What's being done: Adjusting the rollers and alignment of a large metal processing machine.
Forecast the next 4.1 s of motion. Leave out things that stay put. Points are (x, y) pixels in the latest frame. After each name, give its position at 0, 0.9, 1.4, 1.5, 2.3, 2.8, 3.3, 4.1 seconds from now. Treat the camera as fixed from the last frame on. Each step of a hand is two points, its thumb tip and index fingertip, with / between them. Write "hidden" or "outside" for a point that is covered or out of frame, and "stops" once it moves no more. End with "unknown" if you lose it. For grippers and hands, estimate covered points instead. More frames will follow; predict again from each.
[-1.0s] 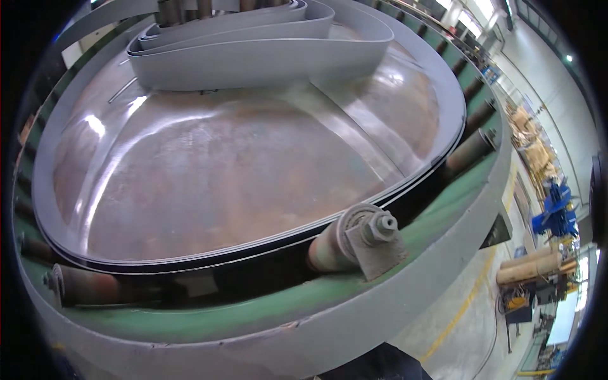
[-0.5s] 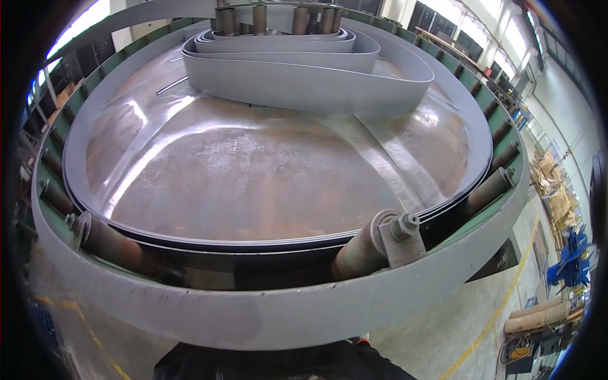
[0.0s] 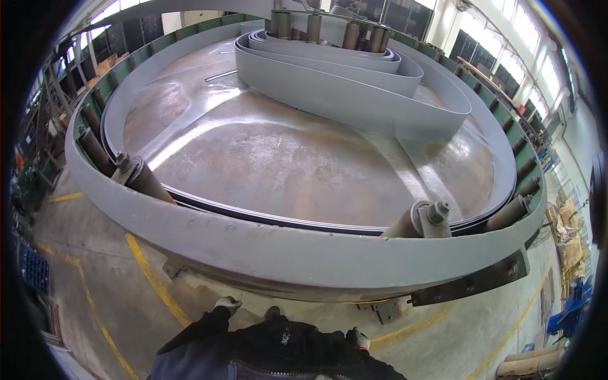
left hand: (242, 302)/(236, 305) (250, 305)/(244, 307) (245, 307)/(242, 308) (243, 306)/(238, 308) (323, 325)/(315, 322) (376, 332)/(369, 326) (446, 329)/(442, 322) (485, 314)/(478, 313)
right hand: (354, 328)/(351, 332) (355, 320)/(352, 325) (353, 328)/(349, 333) (355, 330)/(349, 333) outside outside outside (500, 355)/(497, 356)

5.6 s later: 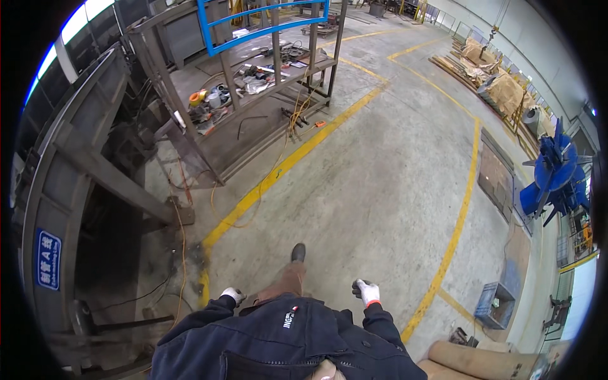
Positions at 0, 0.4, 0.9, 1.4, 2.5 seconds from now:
left hand: (245, 295)/(241, 299) (283, 209)/(278, 212) (315, 144)/(309, 148) (339, 121)/(336, 125) (357, 70)/(355, 74)
right hand: (360, 282)/(356, 285) (385, 234)/(381, 237) (399, 179)/(396, 183) (402, 109)/(400, 112) (391, 65)/(390, 67)

